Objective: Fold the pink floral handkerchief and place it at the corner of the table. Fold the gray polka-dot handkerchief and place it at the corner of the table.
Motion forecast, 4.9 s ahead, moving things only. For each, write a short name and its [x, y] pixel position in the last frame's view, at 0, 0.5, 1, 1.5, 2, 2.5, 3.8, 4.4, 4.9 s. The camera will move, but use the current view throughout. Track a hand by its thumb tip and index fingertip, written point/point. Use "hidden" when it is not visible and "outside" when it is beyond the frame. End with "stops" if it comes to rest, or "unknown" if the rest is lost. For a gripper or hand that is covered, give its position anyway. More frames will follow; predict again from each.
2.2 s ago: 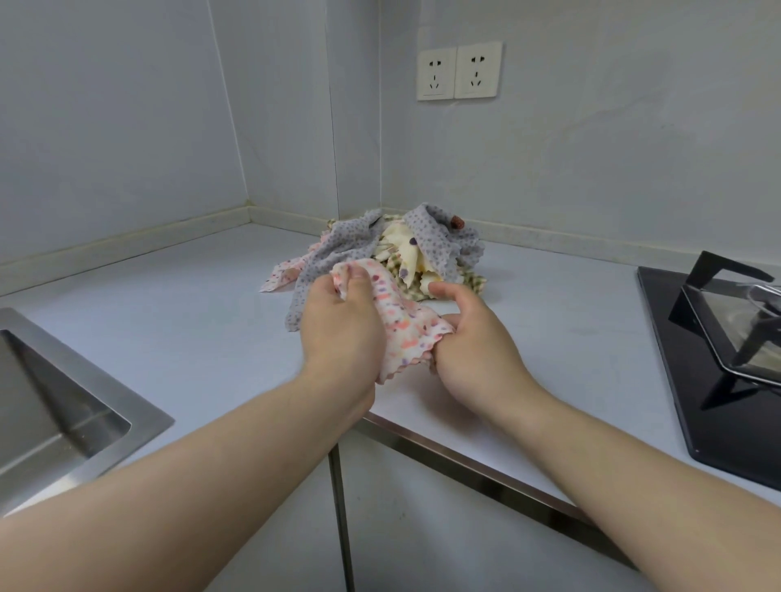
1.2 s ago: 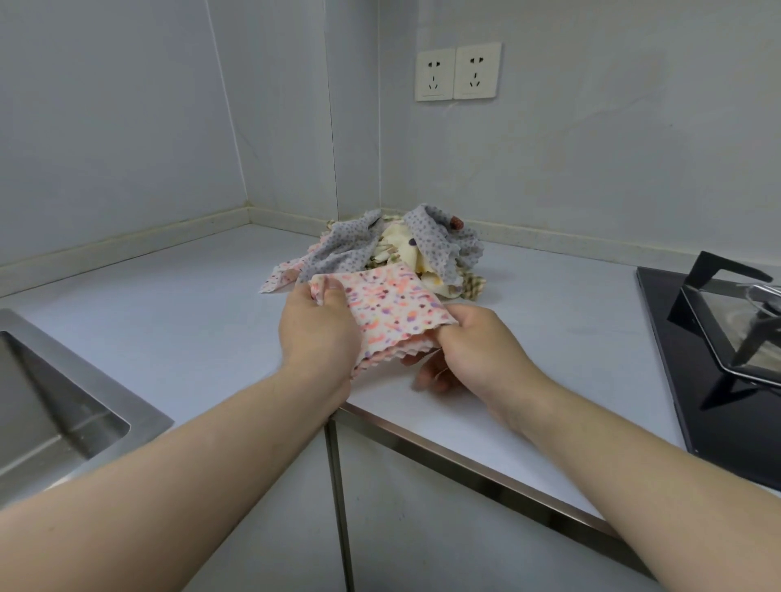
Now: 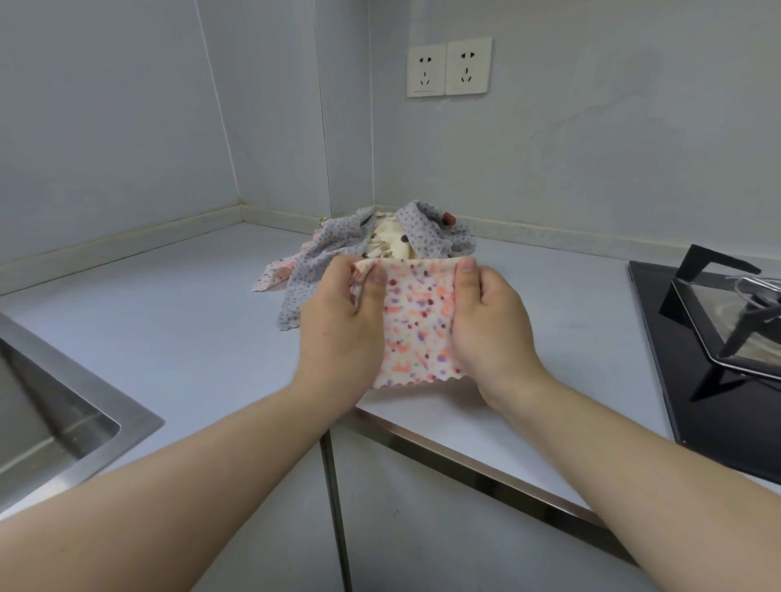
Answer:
pink floral handkerchief: [412, 320] [407, 327] [414, 329] [672, 342] hidden hidden hidden hidden hidden
left hand: [377, 262]/[380, 284] [352, 265]/[370, 294] [364, 283]/[368, 310] [547, 276]/[550, 317] unknown
right hand: [470, 253]/[447, 283] [456, 260]/[445, 296] [455, 286]/[446, 312] [729, 339]/[693, 357] unknown

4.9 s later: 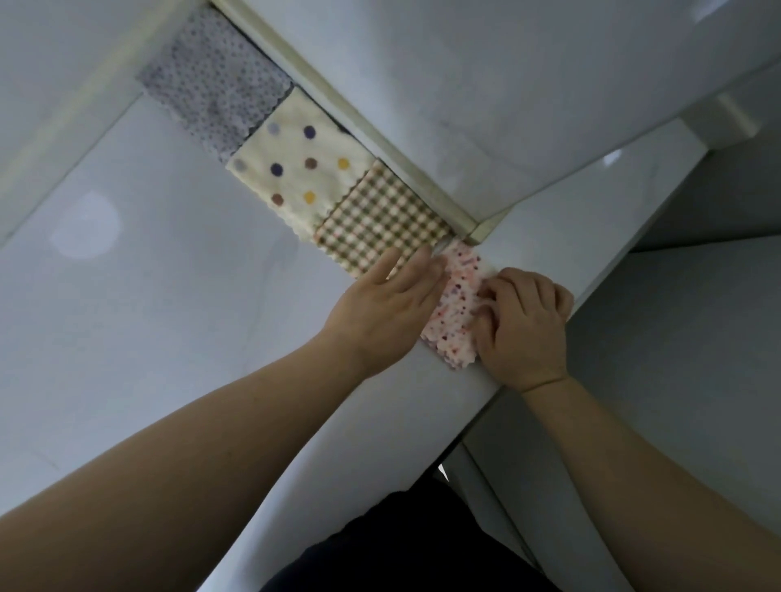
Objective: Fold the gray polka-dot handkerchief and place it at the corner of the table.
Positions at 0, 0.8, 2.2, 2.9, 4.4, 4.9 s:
left hand: [415, 307]/[436, 268] [301, 346]/[330, 322] outside outside outside outside
right hand: [488, 305]/[490, 290] [388, 339]/[392, 347] outside outside outside outside

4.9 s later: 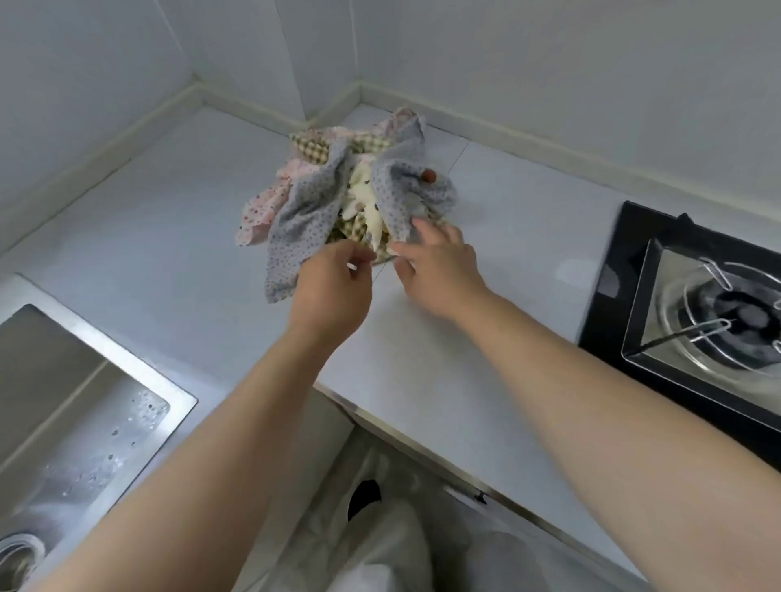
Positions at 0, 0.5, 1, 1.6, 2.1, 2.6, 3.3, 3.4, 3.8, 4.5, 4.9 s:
gray polka-dot handkerchief with strawberry: [409, 189] [442, 205] [479, 360] [474, 486] [560, 545] [514, 501] [462, 308] [460, 314] [450, 320] [449, 325] [471, 322]
left hand: [359, 260]/[370, 254] [453, 281]/[424, 253] [429, 459]/[448, 450] outside outside outside [420, 301]/[419, 295] [413, 322]/[416, 310] [394, 370]/[404, 357] [400, 378]/[395, 375] [464, 346]/[473, 312]
right hand: [401, 259]/[391, 247] [485, 243]/[460, 205] [557, 472]/[575, 449] outside outside outside [539, 336]/[533, 358] [530, 361]/[507, 351] [522, 397]/[501, 379] [516, 415]/[515, 398] [499, 367]/[497, 347]

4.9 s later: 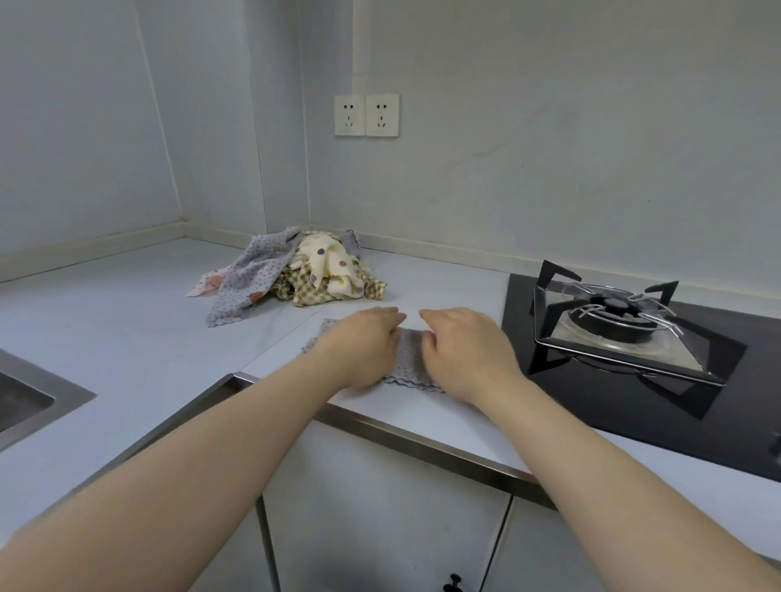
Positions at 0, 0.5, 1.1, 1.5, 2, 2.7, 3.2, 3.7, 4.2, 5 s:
gray polka-dot handkerchief with strawberry: [409, 356] [402, 357] [394, 359] [391, 359] [392, 351] [384, 346] [382, 344] [353, 324] [365, 328] [379, 328]
left hand: [397, 325]/[402, 306] [370, 337]/[355, 315] [334, 318]/[336, 321] [338, 311]/[337, 312] [325, 292]/[335, 289] [383, 286]/[401, 285] [393, 285]/[398, 283] [344, 264]/[351, 265] [349, 262]/[356, 264] [339, 279]/[353, 271]
right hand: [428, 326]/[427, 326] [441, 344]/[459, 340] [460, 347]/[460, 337] [447, 347]/[456, 348] [441, 323]/[426, 319] [391, 308]/[402, 325] [394, 296]/[406, 321] [384, 324]/[385, 309] [388, 306]/[409, 320] [403, 283]/[412, 295]

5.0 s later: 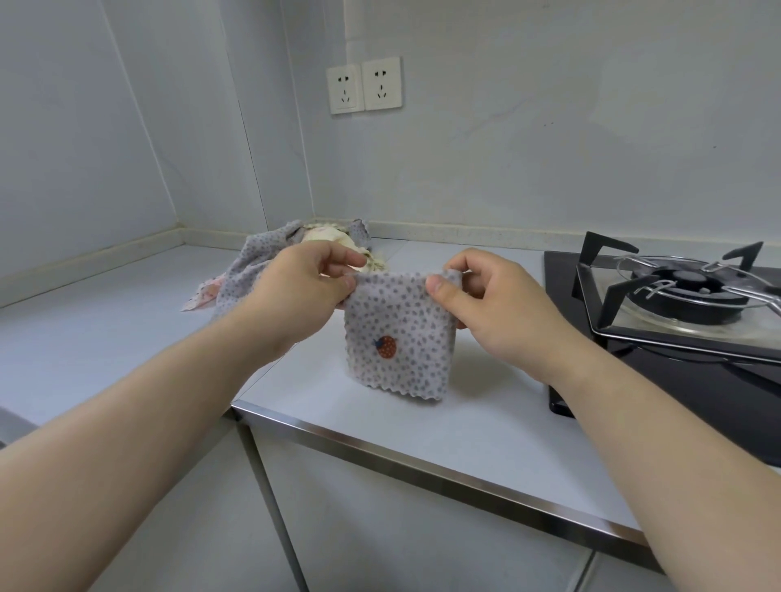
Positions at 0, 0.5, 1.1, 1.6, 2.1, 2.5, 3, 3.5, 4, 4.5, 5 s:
gray polka-dot handkerchief with strawberry: [400, 334] [412, 322] [401, 315] [356, 310] [378, 301] [374, 298] [399, 303] [412, 318] [409, 345] [654, 272] hidden
left hand: [347, 279]/[362, 267] [379, 274]/[385, 283] [371, 263]/[378, 274] [329, 275]/[331, 281] [346, 258]/[356, 268] [332, 246]/[341, 260] [390, 241]/[384, 252] [374, 253]/[374, 289] [362, 290]/[376, 319] [595, 165]/[609, 208] unknown
right hand: [426, 277]/[438, 290] [448, 269]/[449, 255] [434, 269]/[421, 302] [375, 342]/[395, 290] [413, 327]/[411, 304] [407, 320]/[398, 338] [443, 258]/[402, 301] [465, 253]/[447, 293] [453, 284]/[441, 311] [767, 183]/[741, 214] unknown

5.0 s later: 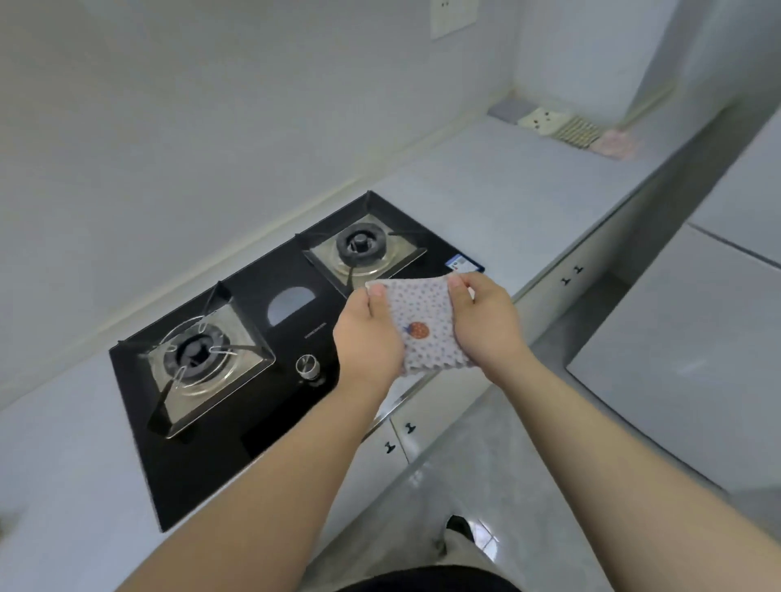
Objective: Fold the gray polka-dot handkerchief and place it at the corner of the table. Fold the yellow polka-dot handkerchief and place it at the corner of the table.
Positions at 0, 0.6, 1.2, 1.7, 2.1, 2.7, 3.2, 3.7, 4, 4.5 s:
gray polka-dot handkerchief with strawberry: [423, 322] [565, 261] [586, 189] [593, 174] [598, 173] [600, 170] [597, 167] [597, 167] hidden hidden
left hand: [369, 284]/[387, 307] [543, 214]/[551, 231] [577, 177]/[552, 156] [587, 171]/[583, 161] [581, 167]/[593, 156] [579, 162]/[593, 152] [543, 162]/[551, 165] [418, 291]/[432, 283] [329, 433]/[339, 412] outside/[152, 569]
right hand: [458, 273]/[447, 287] [616, 213]/[599, 225] [631, 169]/[625, 161] [623, 158]/[613, 155] [607, 172]/[611, 172] [604, 173]/[611, 168] [585, 147]/[580, 156] [462, 243]/[473, 265] [355, 344]/[383, 356] [169, 462]/[201, 467]

